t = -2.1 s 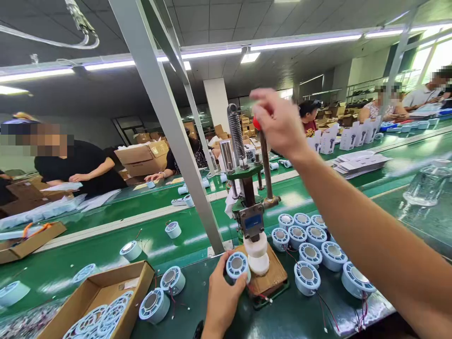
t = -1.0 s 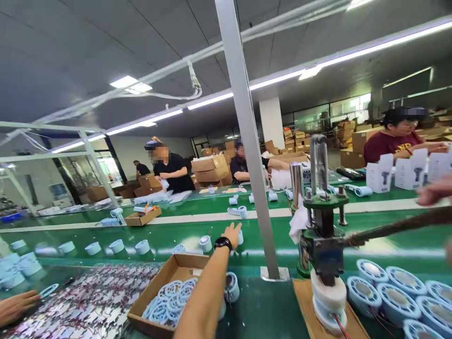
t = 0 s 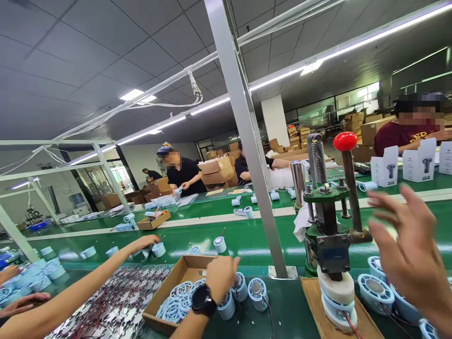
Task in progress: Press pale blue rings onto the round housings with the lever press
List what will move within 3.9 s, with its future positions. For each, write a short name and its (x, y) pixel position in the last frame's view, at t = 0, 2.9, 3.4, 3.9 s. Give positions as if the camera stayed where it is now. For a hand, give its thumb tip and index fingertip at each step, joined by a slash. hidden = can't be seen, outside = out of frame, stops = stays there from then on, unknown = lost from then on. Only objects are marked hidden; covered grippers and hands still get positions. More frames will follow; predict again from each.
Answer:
press lever with red knob: (345, 142) (345, 142) (345, 142) (337, 124)
round pale blue housing: (258, 294) outside outside (302, 317)
pale blue slotted ring: hidden outside (307, 334) (303, 312)
left hand: (236, 261)/(227, 269) outside/(297, 323) unknown
right hand: (358, 221)/(386, 188) outside/(328, 337) (371, 267)/(356, 225) (330, 121)/(321, 130)

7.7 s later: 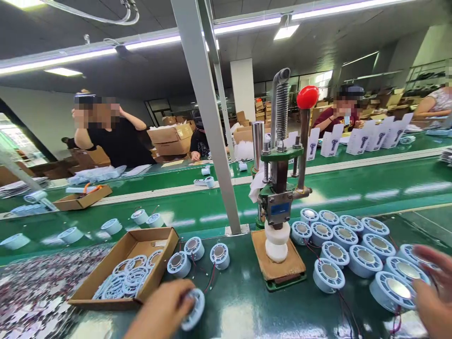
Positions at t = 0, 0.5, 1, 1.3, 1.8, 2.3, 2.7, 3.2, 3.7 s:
round pale blue housing: (220, 255) (224, 257) (252, 302) (252, 299) (253, 302) (248, 280) (273, 244) (275, 252) (275, 252)
round pale blue housing: (155, 220) (155, 220) (155, 220) (155, 220) (155, 220) (155, 220) (155, 220) (155, 220) (196, 218)
pale blue slotted ring: (191, 309) (220, 309) (252, 299) (252, 296) (253, 298) (249, 278) hidden hidden hidden
left hand: (190, 291)/(196, 294) (220, 328)/(221, 298) (254, 315)/(242, 278) (256, 308)/(245, 275) (257, 311)/(240, 277) (254, 281)/(246, 257) (283, 243)/(277, 226) (197, 213)/(195, 208) (205, 223)/(204, 215)

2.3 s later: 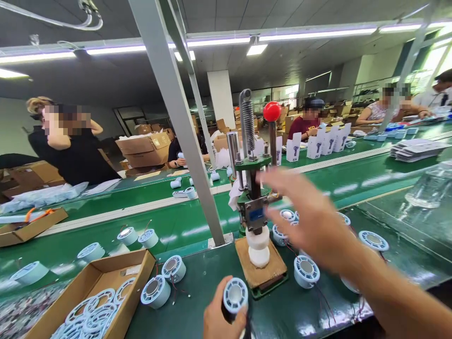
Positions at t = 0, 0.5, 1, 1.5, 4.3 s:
round pale blue housing: (235, 298) (257, 253) (259, 261) stops
round pale blue housing: (148, 238) (148, 238) (148, 238) (177, 238) (191, 254)
round pale blue housing: (155, 292) (155, 292) (155, 292) (155, 292) (272, 317)
left hand: (240, 297)/(231, 272) (266, 251)/(260, 234) (177, 231)/(175, 225) (187, 241)/(186, 232) (212, 338)/(223, 319)
right hand: (268, 210)/(253, 181) (264, 100)/(251, 108) unknown

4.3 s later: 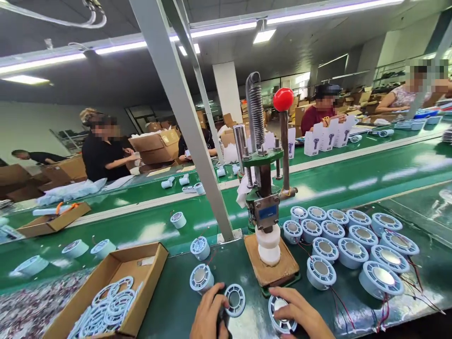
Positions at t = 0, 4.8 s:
press lever with red knob: (283, 100) (278, 113)
round pale blue housing: (282, 314) (267, 255)
left hand: (222, 329)/(233, 312) (203, 219)/(195, 217)
right hand: (280, 332)/(276, 319) (271, 102)/(263, 109)

